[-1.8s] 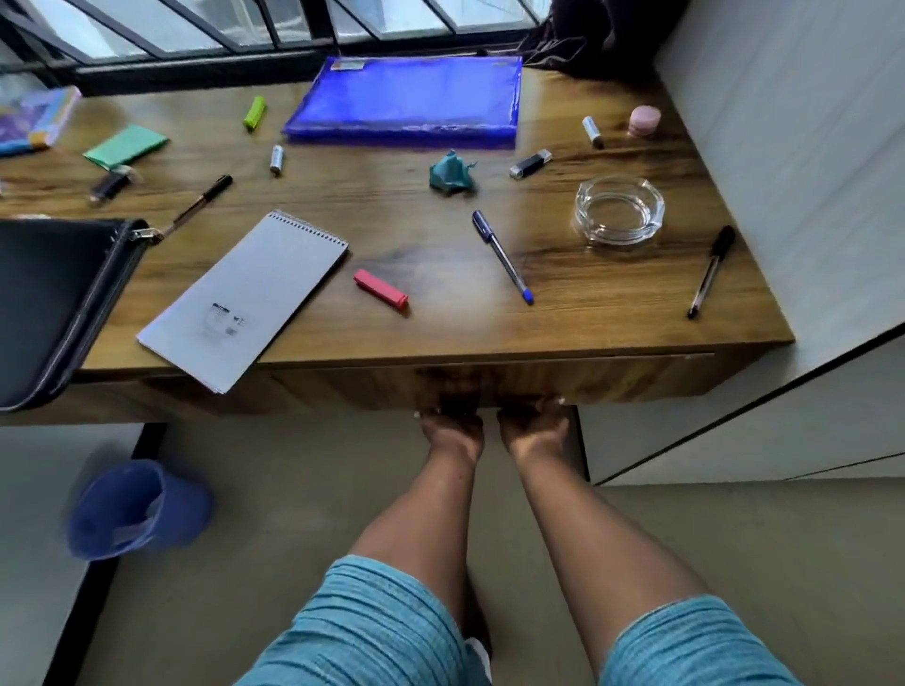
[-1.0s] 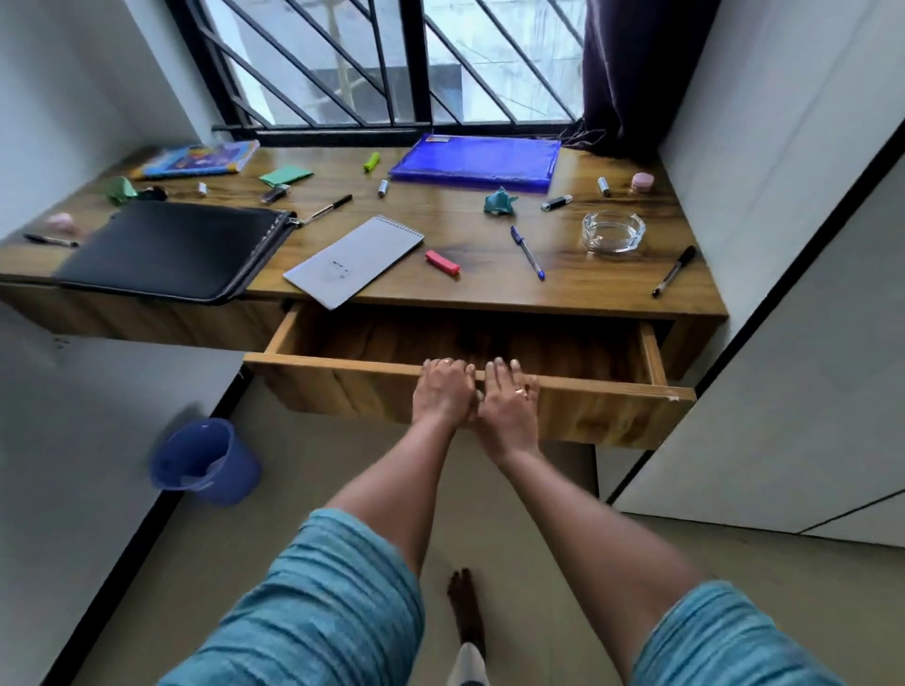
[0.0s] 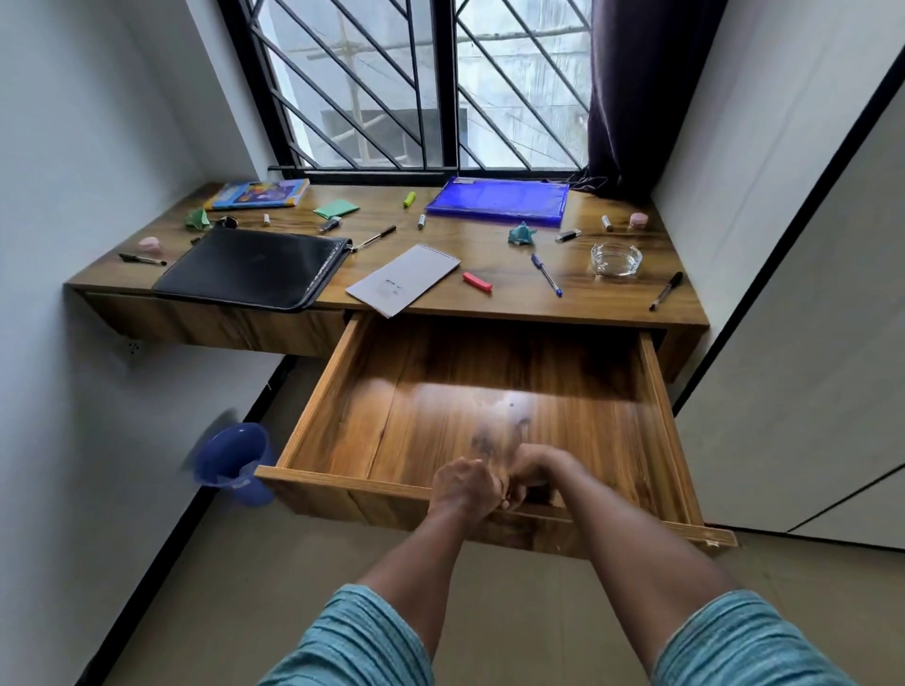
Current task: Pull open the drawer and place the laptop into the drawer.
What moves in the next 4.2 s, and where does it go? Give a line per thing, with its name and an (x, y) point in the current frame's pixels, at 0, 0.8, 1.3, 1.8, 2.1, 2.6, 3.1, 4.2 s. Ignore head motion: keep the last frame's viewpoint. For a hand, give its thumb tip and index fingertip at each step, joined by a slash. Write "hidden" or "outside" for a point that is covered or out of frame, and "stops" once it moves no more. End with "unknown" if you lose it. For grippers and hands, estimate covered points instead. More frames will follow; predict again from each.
wooden drawer: (492, 438) (514, 466) stops
black laptop case: (254, 267) (254, 267) (254, 267) (262, 271) (258, 278) (240, 239) (280, 141) (503, 398)
left hand: (497, 467)/(485, 482) (470, 463)/(458, 477) (276, 330)/(270, 334) (232, 283)/(238, 303) (233, 299)/(238, 309) (204, 236)/(207, 253) (265, 248)/(324, 267) (417, 393)/(395, 406)
right hand: (513, 500)/(509, 497) (469, 478)/(480, 488) (313, 341)/(320, 342) (262, 298)/(279, 303) (254, 306)/(269, 315) (239, 258)/(253, 264) (281, 210)/(285, 185) (605, 415)/(611, 410)

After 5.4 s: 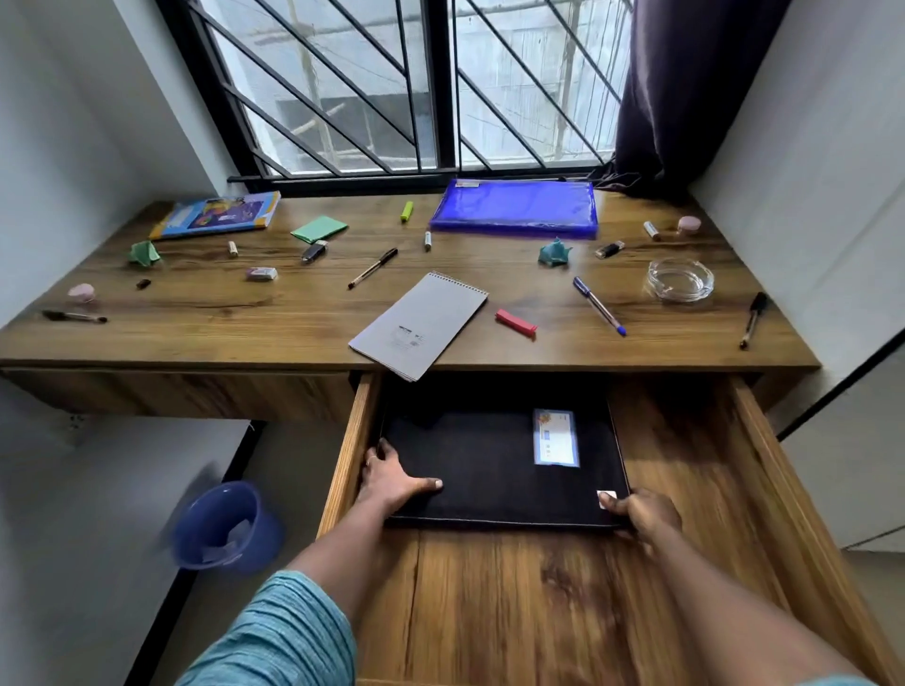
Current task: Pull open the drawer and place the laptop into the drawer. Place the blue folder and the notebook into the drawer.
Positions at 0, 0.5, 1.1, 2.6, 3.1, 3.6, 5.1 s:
black laptop case: (498, 455) (491, 455) (492, 464) (482, 439) stops
left hand: (442, 482)/(378, 438) (458, 523)/(422, 441) (417, 514)/(435, 478) (318, 263)/(327, 252) (399, 196)/(405, 204) (445, 205)/(446, 201) unknown
right hand: (594, 505)/(605, 504) (592, 491)/(622, 500) (509, 510)/(530, 467) (374, 266)/(403, 254) (466, 218)/(477, 231) (495, 206)/(495, 208) unknown

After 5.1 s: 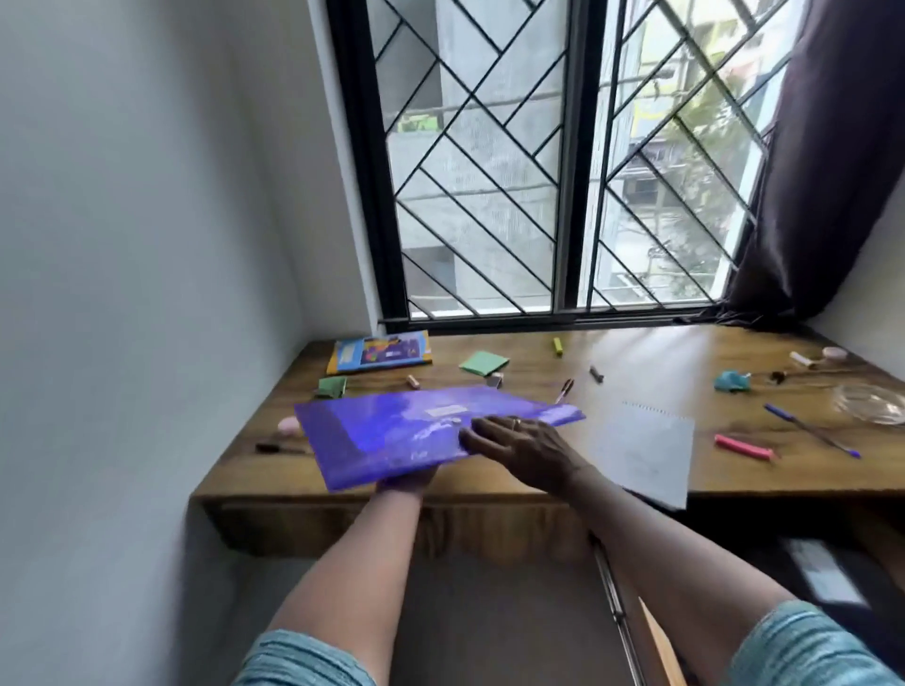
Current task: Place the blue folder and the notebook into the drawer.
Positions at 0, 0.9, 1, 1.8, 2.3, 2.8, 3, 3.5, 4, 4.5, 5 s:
blue plastic folder: hidden (759, 608) (862, 645) (789, 592) (771, 589) (761, 587) stops
spiral notebook: (643, 453) (643, 453) (643, 453) (643, 453) (643, 453) (643, 453) (643, 453) (651, 448) (649, 420) (748, 495) outside

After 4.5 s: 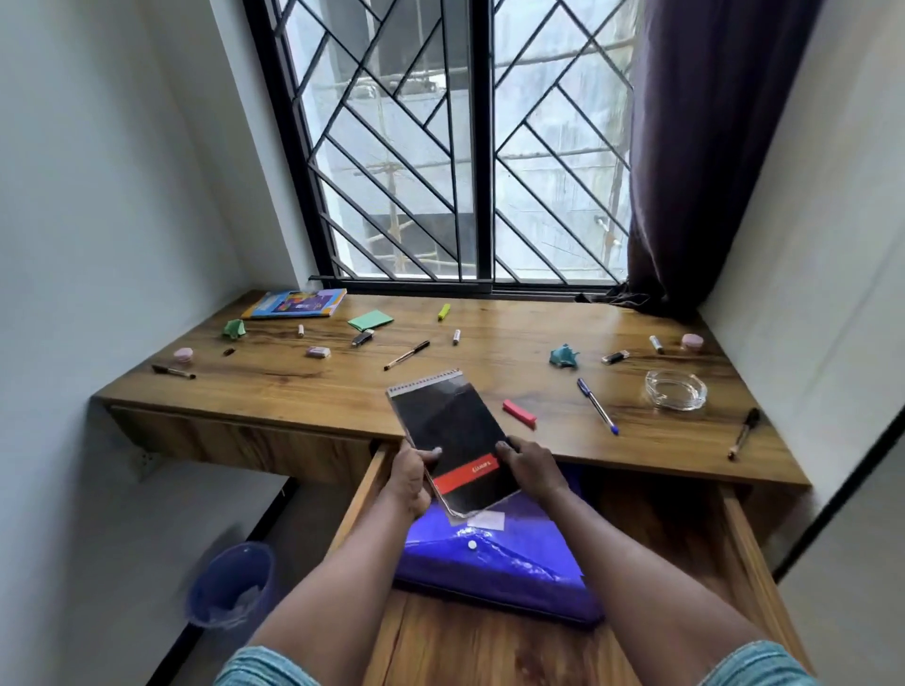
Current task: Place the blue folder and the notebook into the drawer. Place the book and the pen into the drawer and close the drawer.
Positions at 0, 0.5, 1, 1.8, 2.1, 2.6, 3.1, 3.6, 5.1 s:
spiral notebook: (452, 444) (577, 505) (649, 588) (650, 556) (661, 555) stops
left hand: (442, 459)/(439, 430) (564, 490)/(556, 476) (642, 593)/(624, 589) (627, 604)/(623, 585) (609, 584)/(603, 554) (392, 538)/(390, 502) (176, 496)/(176, 469) (185, 407)/(190, 388) (255, 289)/(256, 293)
right hand: (499, 446)/(498, 455) (629, 563)/(614, 519) (713, 644)/(702, 621) (696, 610)/(708, 569) (629, 560)/(634, 531) (421, 543)/(433, 543) (217, 470)/(235, 444) (230, 386)/(248, 368) (328, 304)/(338, 308)

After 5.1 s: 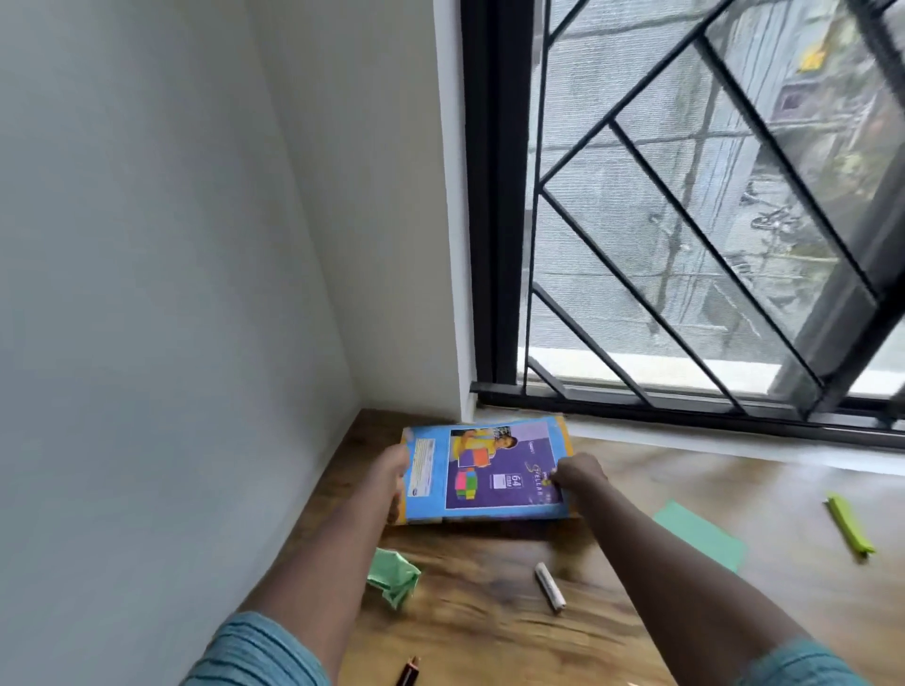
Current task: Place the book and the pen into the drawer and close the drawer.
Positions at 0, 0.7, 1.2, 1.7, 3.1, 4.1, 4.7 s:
colorful book: (485, 470) (556, 661) outside hidden hidden hidden hidden

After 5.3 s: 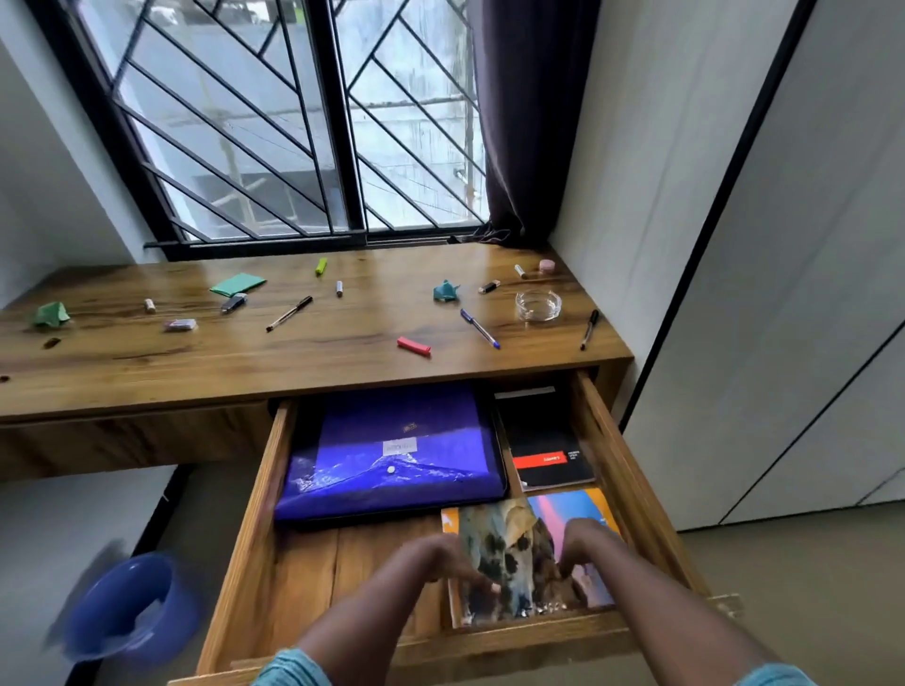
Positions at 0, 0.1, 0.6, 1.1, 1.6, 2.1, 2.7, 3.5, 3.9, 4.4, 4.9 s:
blue pen: (479, 328) (479, 328) (479, 328) (480, 325) (458, 364) (390, 554) (373, 578) hidden hidden hidden hidden
black pen: (590, 330) (590, 330) (590, 330) (590, 327) (526, 362) (415, 549) (413, 570) hidden hidden hidden hidden
left hand: (498, 591)/(483, 573) (499, 536)/(471, 529) (483, 334)/(473, 334) (487, 330)/(475, 331) (467, 378)/(457, 386) (393, 573)/(382, 573) (368, 587)/(366, 585) (246, 494)/(243, 499) (18, 472)/(34, 480) outside outside
right hand: (558, 572)/(575, 560) (565, 523)/(576, 512) (600, 333)/(596, 335) (598, 328)/(600, 330) (521, 371)/(532, 376) (423, 547)/(416, 562) (422, 566)/(421, 570) (293, 485)/(301, 487) (103, 444)/(124, 449) (33, 382)/(42, 392) (58, 349)/(77, 355)

